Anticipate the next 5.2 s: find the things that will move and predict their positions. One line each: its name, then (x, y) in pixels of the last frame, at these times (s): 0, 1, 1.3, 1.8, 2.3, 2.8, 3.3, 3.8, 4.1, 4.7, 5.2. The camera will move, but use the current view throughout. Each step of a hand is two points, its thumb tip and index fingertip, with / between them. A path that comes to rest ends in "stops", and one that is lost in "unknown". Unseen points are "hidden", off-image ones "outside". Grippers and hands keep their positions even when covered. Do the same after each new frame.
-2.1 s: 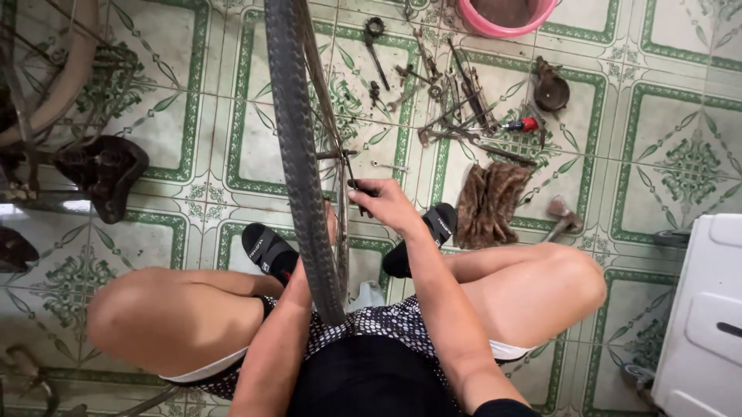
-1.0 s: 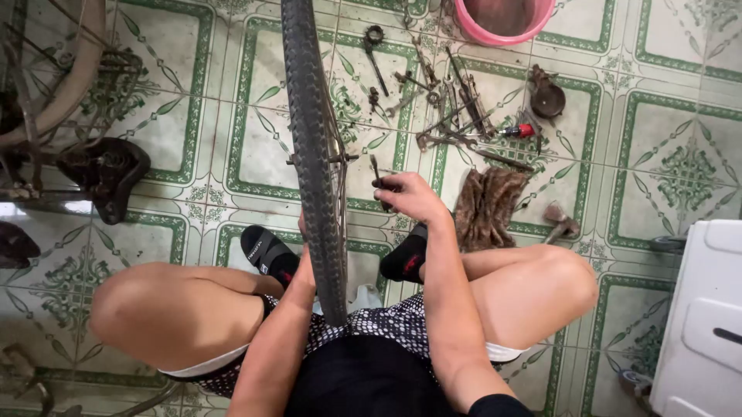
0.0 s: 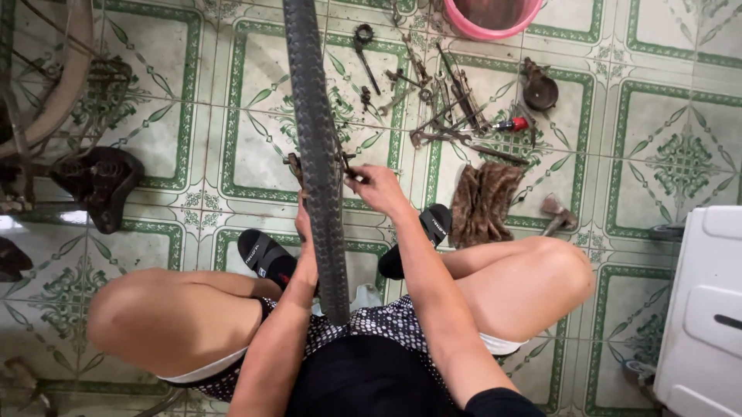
bicycle wheel with black tire: (317, 155) (301, 150) (302, 151) (313, 151) (319, 150) (312, 151) (314, 147) (319, 150) (314, 151) (304, 145) (314, 146)
small dark open-end wrench: (352, 174) (376, 167) (389, 146) (370, 143) (364, 148) (355, 148) (357, 165) (362, 156) (354, 168) (349, 166) (353, 159)
left hand: (325, 200)/(312, 187) (323, 214)/(323, 205) (318, 203)/(311, 206) (302, 190)/(312, 177) (328, 196)/(308, 186) (307, 195)/(319, 189) (316, 195)/(323, 189) (330, 195)/(320, 187) (316, 194)/(322, 183) (323, 201)/(326, 209) (306, 189)/(314, 177)
right hand: (347, 181)/(347, 170) (374, 177)/(375, 172) (389, 155)/(389, 149) (372, 146)/(369, 138) (364, 148)/(361, 142) (348, 149)/(354, 148) (353, 174)/(357, 163) (351, 160)/(353, 152) (348, 175)/(350, 161) (351, 187)/(355, 171) (344, 168)/(347, 158)

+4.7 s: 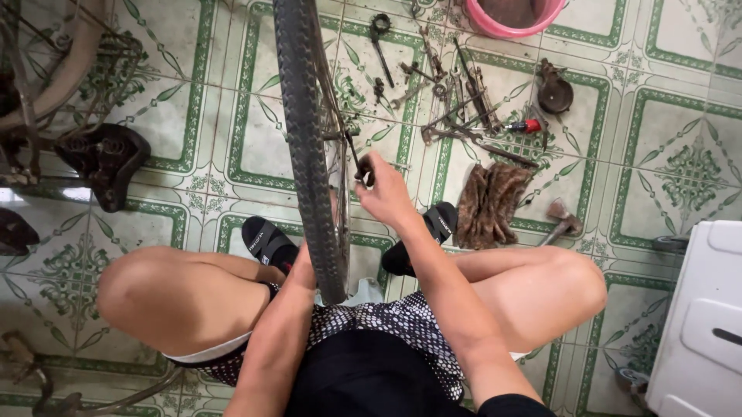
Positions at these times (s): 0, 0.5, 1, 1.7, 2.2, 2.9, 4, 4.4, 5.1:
bicycle wheel with black tire: (311, 137) (321, 138) (322, 137) (326, 138) (331, 138) (337, 139) (320, 136) stops
small dark open-end wrench: (357, 160) (360, 153) (377, 172) (372, 159) (372, 160) (373, 158) (367, 156) (366, 154) (365, 141)
adjustable wrench with yellow-black handle: hidden hidden (303, 154) (307, 166) (310, 169) (313, 170) hidden hidden hidden
left hand: (326, 195)/(329, 203) (311, 181)/(320, 170) (327, 185)/(323, 173) (327, 184)/(316, 172) (334, 185)/(319, 172) (322, 179)/(324, 175) (314, 180)/(322, 169) (320, 181)/(326, 173) (311, 187)/(321, 192)
right hand: (358, 182)/(364, 166) (351, 163)/(354, 153) (374, 183)/(373, 173) (372, 171)/(371, 164) (371, 168)/(369, 167) (375, 169)/(374, 165) (370, 172)/(368, 155) (360, 166)/(361, 148) (358, 147)/(357, 133)

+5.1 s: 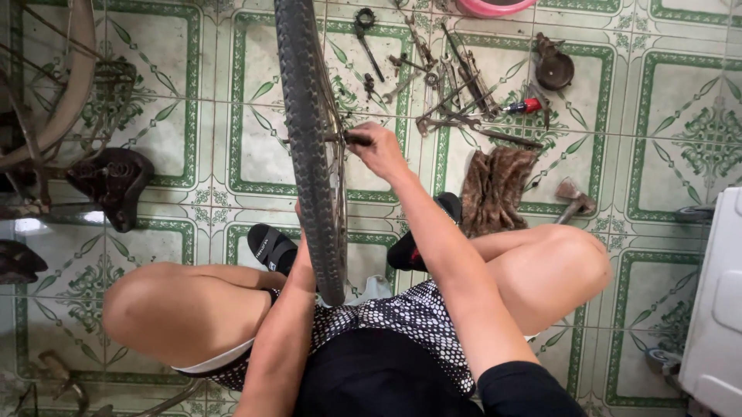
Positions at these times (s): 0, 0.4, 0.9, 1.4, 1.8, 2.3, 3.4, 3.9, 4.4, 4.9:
small dark open-end wrench: (357, 139) (353, 112) (371, 177) (359, 163) (354, 157) (353, 157) (368, 167) (360, 161) (361, 159) (367, 143)
left hand: (311, 190)/(321, 194) (317, 200)/(314, 209) (327, 196)/(329, 203) (329, 195)/(330, 200) (311, 182)/(320, 172) (311, 181)/(321, 173) (302, 196)/(300, 209) (323, 187)/(326, 181) (312, 183)/(320, 173) (309, 178)/(319, 169)
right hand: (350, 146)/(348, 132) (358, 114)/(345, 104) (370, 189)/(366, 182) (363, 174)/(355, 174) (360, 161)/(355, 169) (355, 168)/(350, 169) (366, 170)/(366, 169) (363, 173)/(358, 177) (362, 172)/(360, 168) (368, 150)/(368, 147)

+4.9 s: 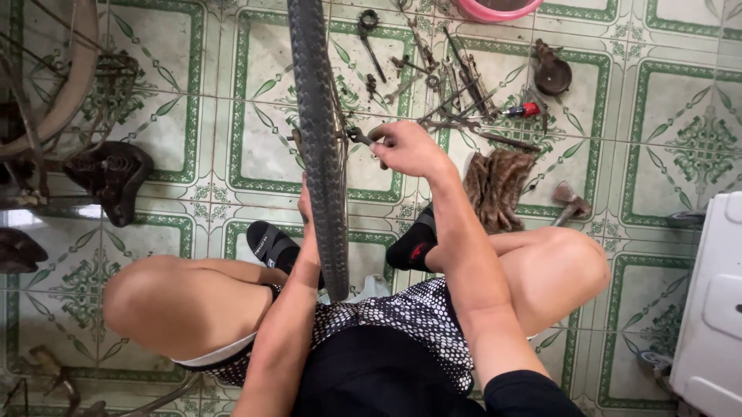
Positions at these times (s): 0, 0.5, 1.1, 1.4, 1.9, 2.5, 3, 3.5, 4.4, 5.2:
bicycle wheel with black tire: (319, 136) (337, 136) (336, 132) (327, 131) (312, 132) (307, 134) (301, 132) (312, 134) (295, 132) (318, 141)
small dark open-end wrench: (370, 141) (366, 130) (358, 155) (356, 149) (357, 149) (362, 151) (372, 158) (367, 147) (366, 124) (384, 164)
adjustable wrench with yellow-black handle: (300, 151) (315, 169) (313, 167) (310, 164) hidden hidden hidden hidden (308, 173) (298, 155)
left hand: (310, 176)/(320, 167) (321, 183)/(318, 175) (318, 177)/(321, 171) (335, 179)/(324, 169) (313, 185)/(321, 192) (313, 189)/(319, 198) (313, 187)/(318, 197) (321, 190)/(324, 196) (341, 202)/(346, 211) (324, 186)/(322, 175)
right hand: (371, 148)/(370, 146) (369, 140)/(367, 136) (356, 165)/(363, 152) (357, 162)/(355, 164) (351, 156)/(351, 146) (361, 153)/(362, 149) (374, 165)/(371, 161) (364, 158)/(363, 145) (362, 134)/(357, 115) (384, 167)/(383, 162)

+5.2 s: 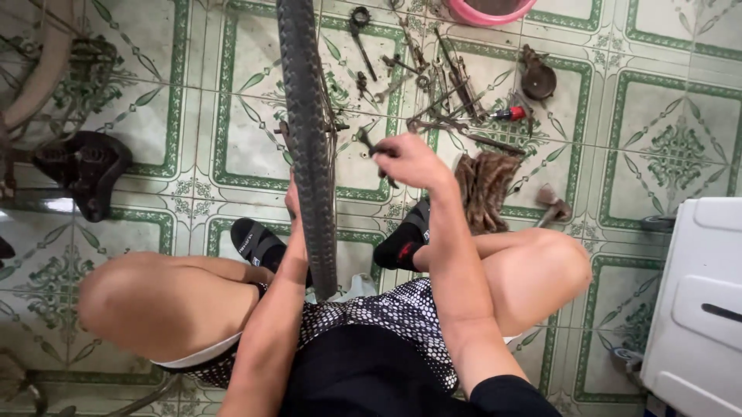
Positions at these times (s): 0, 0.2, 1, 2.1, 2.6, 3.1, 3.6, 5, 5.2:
bicycle wheel with black tire: (308, 130) (313, 132) (327, 137) (291, 114) (296, 116) (294, 124) (301, 124) (347, 124) (358, 102)
small dark open-end wrench: (376, 154) (368, 153) (365, 143) (357, 122) (359, 123) (359, 128) (381, 150) hidden hidden
adjustable wrench with yellow-black handle: (288, 144) (293, 148) (304, 168) (302, 151) (310, 161) hidden hidden (319, 162) (321, 153)
left hand: (313, 176)/(311, 165) (316, 178)/(312, 166) (312, 184)/(302, 171) (321, 192)/(319, 199) (318, 189)/(312, 197) (312, 185)/(306, 184) (301, 178)/(309, 175) (337, 180)/(323, 173) (335, 178)/(315, 156)
right hand: (376, 157)/(374, 152) (368, 161)/(368, 157) (370, 152)/(368, 148) (355, 132)/(355, 119) (355, 130)/(354, 112) (354, 133)/(350, 118) (378, 155)/(377, 145) (377, 122)/(382, 114) (368, 151)/(369, 140)

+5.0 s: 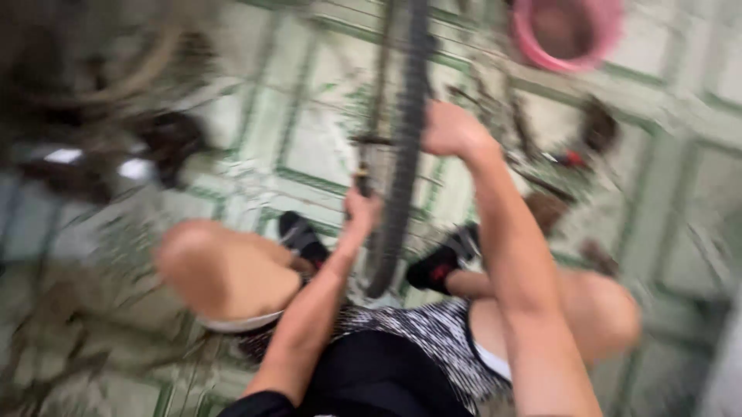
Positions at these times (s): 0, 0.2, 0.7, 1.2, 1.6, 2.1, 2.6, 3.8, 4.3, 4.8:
bicycle wheel with black tire: (397, 139) (412, 120) (405, 109) (405, 140) (371, 144) (360, 143) (364, 143) (358, 144) (375, 143) (391, 144)
small dark open-end wrench: hidden hidden hidden (427, 171) (413, 155) (420, 176) (417, 162) (420, 144) (424, 147) (418, 142)
left hand: (376, 191)/(364, 183) (377, 188)/(361, 165) (352, 168)/(364, 184) (380, 192)/(362, 175) (367, 191)/(372, 191) (354, 194)/(361, 200) (355, 192)/(364, 199) (349, 196)/(360, 198) (370, 187)/(364, 179) (367, 186)/(367, 180)
right hand: (429, 138)/(434, 132) (417, 163)/(419, 153) (415, 169)/(413, 161) (426, 181)/(425, 161) (407, 160)/(406, 147) (422, 179)/(417, 173) (415, 168)/(413, 157) (420, 149)/(417, 137) (433, 150)/(432, 152) (427, 143)/(428, 146)

